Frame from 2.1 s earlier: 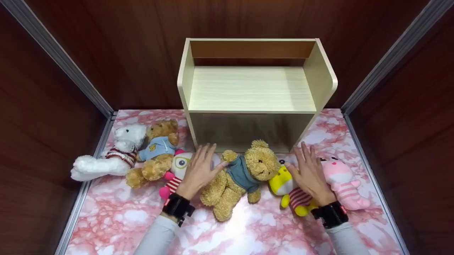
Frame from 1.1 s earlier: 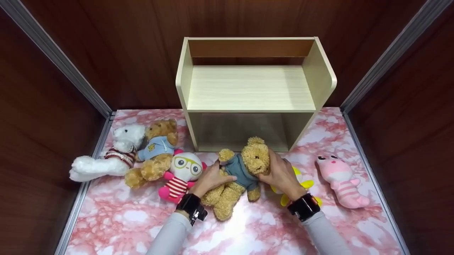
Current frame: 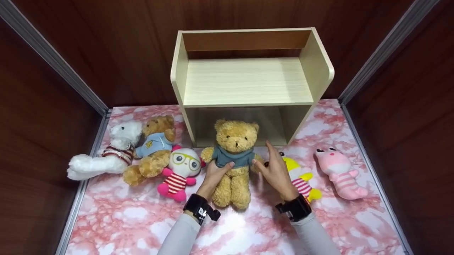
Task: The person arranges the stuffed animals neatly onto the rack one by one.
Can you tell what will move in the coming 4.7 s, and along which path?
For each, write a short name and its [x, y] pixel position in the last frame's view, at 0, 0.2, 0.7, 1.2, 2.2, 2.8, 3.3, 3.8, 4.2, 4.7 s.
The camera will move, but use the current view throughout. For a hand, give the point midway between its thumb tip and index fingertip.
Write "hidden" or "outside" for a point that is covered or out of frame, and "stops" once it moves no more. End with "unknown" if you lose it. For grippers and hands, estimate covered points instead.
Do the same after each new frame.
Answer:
tan teddy bear in dark teal shirt: [233, 160] [234, 158] [231, 154] [232, 152] [252, 140] [260, 126] [265, 121] stops
left hand: [233, 159] [234, 156] [232, 154] [233, 152] [229, 151] [226, 159] stops
right hand: [264, 149] [258, 153] [248, 150] [244, 154] [259, 138] [265, 123] [272, 115] [272, 115] [268, 115] [269, 120]

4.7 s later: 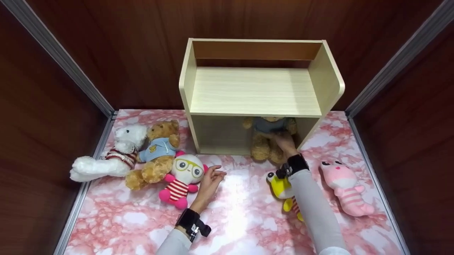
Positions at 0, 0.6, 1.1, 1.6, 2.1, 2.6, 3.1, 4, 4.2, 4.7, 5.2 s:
tan teddy bear in dark teal shirt: [270, 132] [273, 141] stops
brown teddy bear in light blue hoodie: [157, 152] [157, 152] [157, 152] [157, 152] [159, 150] [158, 150] [152, 148] [157, 143] [166, 145] [196, 153] [211, 158]
left hand: [226, 168] [224, 166] [210, 152] [174, 137] [167, 140] [164, 146] [155, 145] [161, 140] [170, 140] [195, 150] [213, 157]
right hand: [274, 130] [280, 130] [284, 134] [283, 139] [287, 140] [282, 143] [282, 143] [273, 142] [272, 142] [260, 148] [251, 151]

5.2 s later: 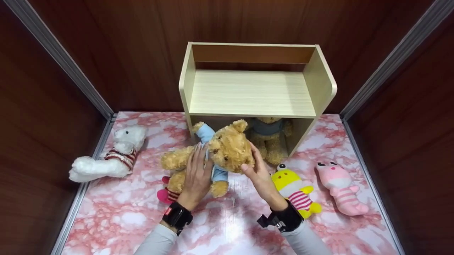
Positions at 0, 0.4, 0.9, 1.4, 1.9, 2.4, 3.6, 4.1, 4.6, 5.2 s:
brown teddy bear in light blue hoodie: [209, 157] [214, 159] [221, 157] [240, 160] [244, 165] [237, 169] [228, 162] [232, 155] [234, 145] [239, 134]
left hand: [211, 156] [220, 160] [231, 164] [230, 162] [231, 161] [232, 166] [223, 162] [225, 155] [221, 151] [229, 160]
right hand: [248, 150] [247, 151] [256, 147] [273, 144] [274, 141] [261, 141] [243, 159] [238, 155] [242, 143] [248, 129]

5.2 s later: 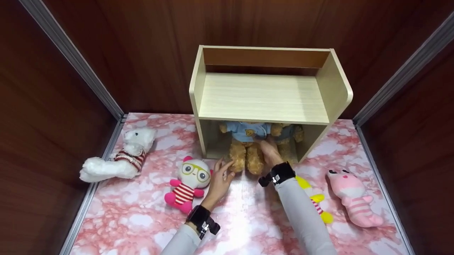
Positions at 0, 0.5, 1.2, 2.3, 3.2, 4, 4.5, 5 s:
left hand: [237, 165] [243, 171] [244, 169] [241, 171] [215, 159] [157, 141] [127, 151] [131, 166]
right hand: [257, 134] [258, 132] [259, 132] [259, 161] [267, 159] [272, 159] stops

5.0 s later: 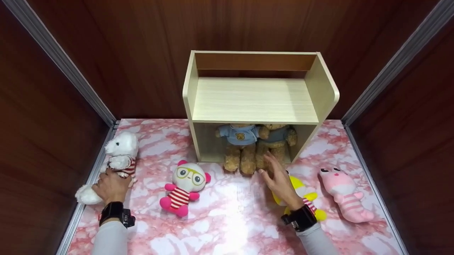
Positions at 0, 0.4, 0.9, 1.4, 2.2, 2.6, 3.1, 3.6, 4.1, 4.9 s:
white teddy bear in red striped sweater: [118, 167] [125, 165] [134, 152] [151, 151] [197, 151] [210, 155] [218, 158] [225, 158] [235, 163] [234, 183]
left hand: [124, 172] [133, 172] [143, 158] [161, 153] [190, 152] [203, 154] [212, 157] [220, 162] [222, 160] [232, 179]
right hand: [266, 161] [266, 162] [264, 162] [264, 158] [259, 156] [263, 154] [262, 155] [266, 155] [276, 154] [259, 154]

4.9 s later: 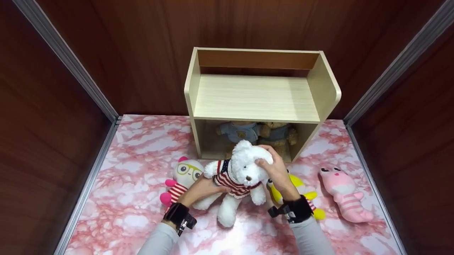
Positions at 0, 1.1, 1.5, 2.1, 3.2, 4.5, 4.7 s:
brown teddy bear in light blue hoodie: [241, 132] [241, 132] [241, 132] [241, 132] [241, 132] [251, 129] [253, 131]
white teddy bear in red striped sweater: [233, 180] [223, 165] [224, 161] [224, 151] [219, 137] stops
left hand: [232, 176] [221, 166] [222, 162] [217, 157] [227, 157] [225, 146] [224, 144]
right hand: [259, 152] [250, 160] [239, 163] [232, 151] [229, 136] [247, 148] [249, 148]

